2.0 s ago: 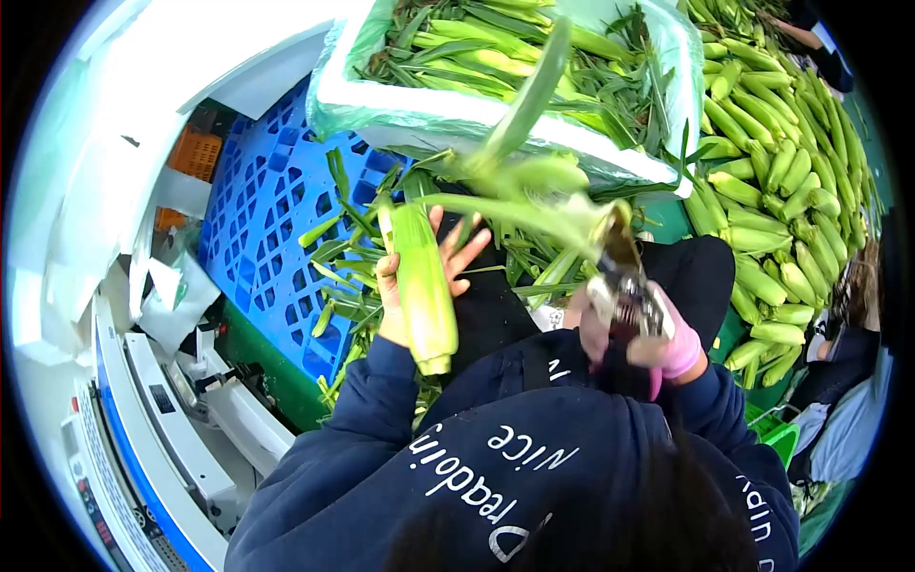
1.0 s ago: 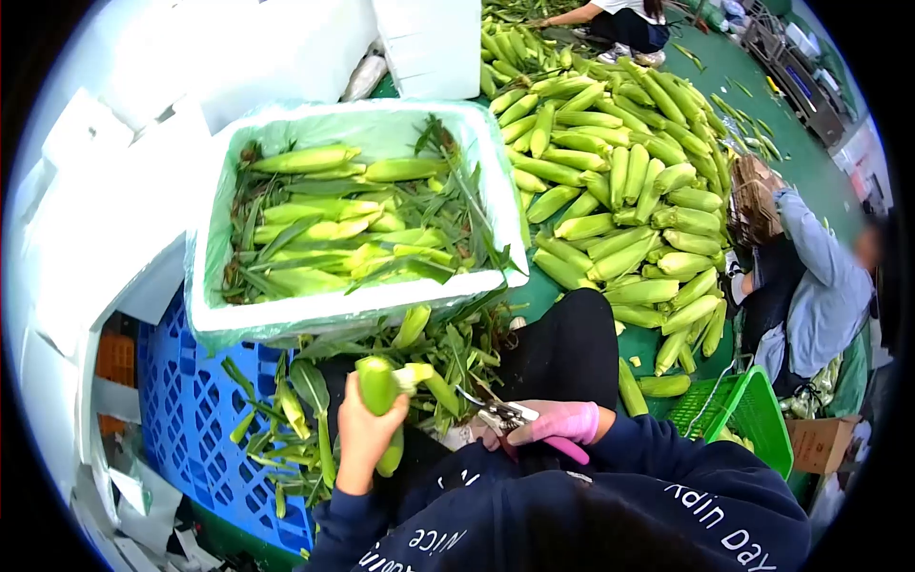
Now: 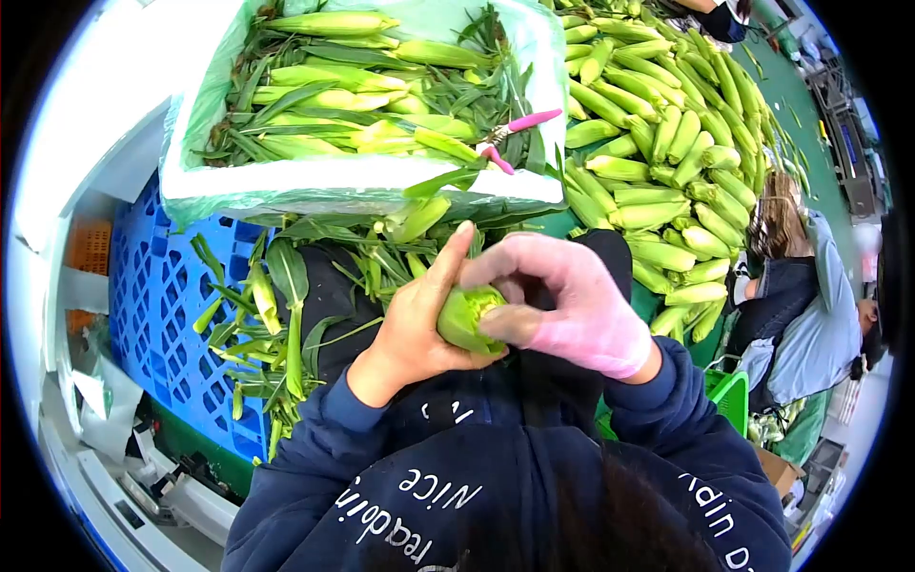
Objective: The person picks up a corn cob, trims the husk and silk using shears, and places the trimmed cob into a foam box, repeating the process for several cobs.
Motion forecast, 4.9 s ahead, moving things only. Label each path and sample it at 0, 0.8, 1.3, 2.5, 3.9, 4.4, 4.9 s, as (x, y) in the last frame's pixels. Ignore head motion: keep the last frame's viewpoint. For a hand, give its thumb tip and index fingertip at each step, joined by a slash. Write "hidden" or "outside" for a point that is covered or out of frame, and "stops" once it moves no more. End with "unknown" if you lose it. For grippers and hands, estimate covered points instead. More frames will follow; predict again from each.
green corn cob: (470, 317) (484, 342) (477, 311) (495, 288) (601, 286) (506, 346) (511, 338)
left hand: (500, 350)/(468, 233) (499, 381)/(497, 257) (490, 337)/(471, 268) (464, 321)/(471, 301) (579, 365)/(580, 247) (486, 362)/(482, 289) (499, 367)/(488, 279)
right hand: (491, 323)/(476, 292) (515, 312)/(493, 295) (505, 321)/(501, 283) (470, 316)/(455, 287) (580, 334)/(621, 248) (556, 338)/(543, 317) (583, 314)/(554, 277)

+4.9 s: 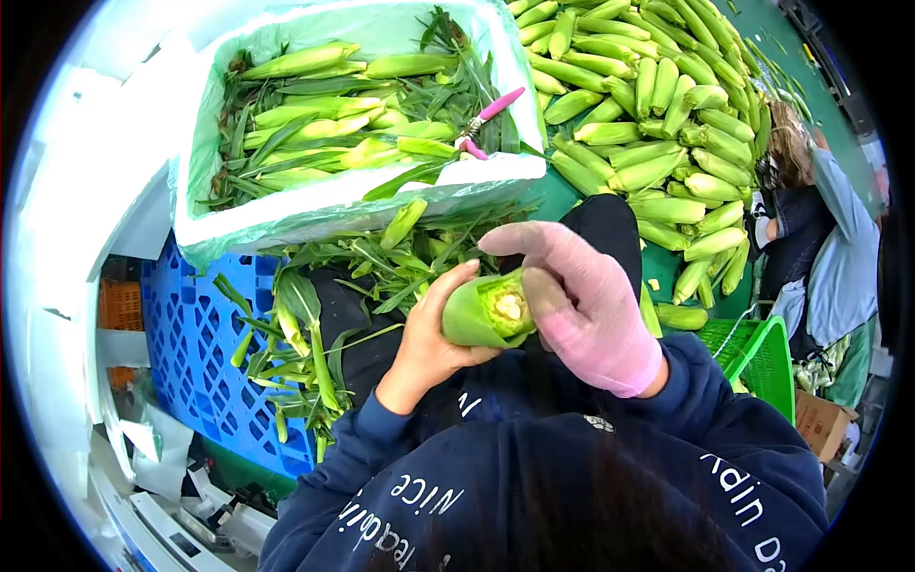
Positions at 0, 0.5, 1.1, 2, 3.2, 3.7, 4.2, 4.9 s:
pink-handled pruning shears: (472, 130) (472, 130) (472, 130) (472, 130) (472, 130) (496, 112) (568, 291) (470, 305)
green corn cob: (489, 310) (493, 263) (494, 272) (527, 282) outside hidden hidden hidden
green corn cob with leafy husk: hidden hidden hidden hidden hidden (363, 141) (286, 61) (382, 342)
left hand: (498, 346)/(469, 260) (490, 300)/(467, 235) (448, 326)/(464, 274) (474, 319)/(476, 291) (365, 96)/(380, 83) (415, 146)/(411, 128) (263, 48)/(303, 43) (372, 345)/(389, 319)
right hand: (537, 269)/(498, 239) (512, 277)/(498, 235) (490, 303)/(466, 270) (489, 321)/(474, 302) (532, 81)/(521, 55) (526, 120)/(509, 92) (567, 325)/(536, 311) (467, 333)/(460, 293)

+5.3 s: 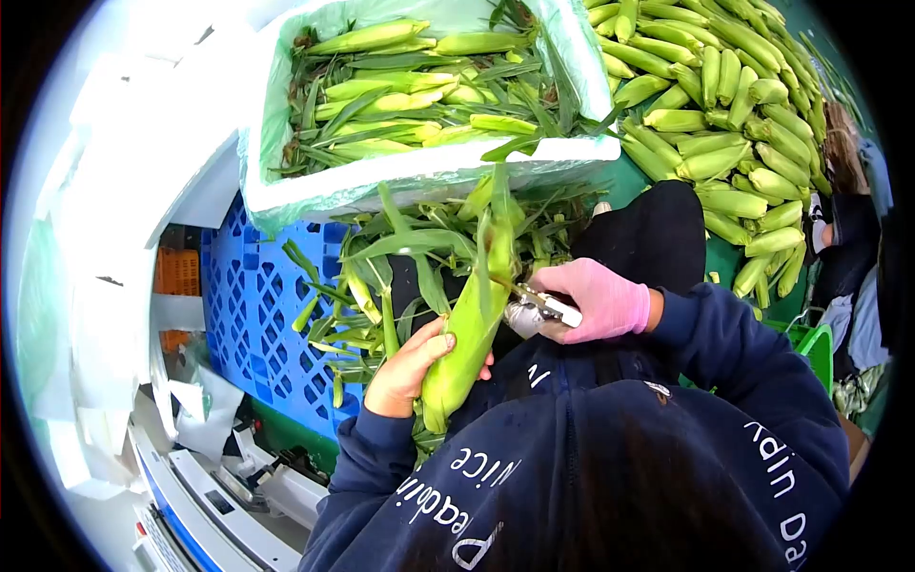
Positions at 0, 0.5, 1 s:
pink-handled pruning shears: (546, 305) (522, 315) (524, 293)
green corn cob with leafy husk: (465, 343) (429, 307) (336, 288)
left hand: (447, 335)/(485, 323) (437, 333)/(436, 278) (285, 298)/(302, 265)
right hand: (545, 327)/(539, 302) (525, 356)/(514, 326) (522, 324)/(518, 268)

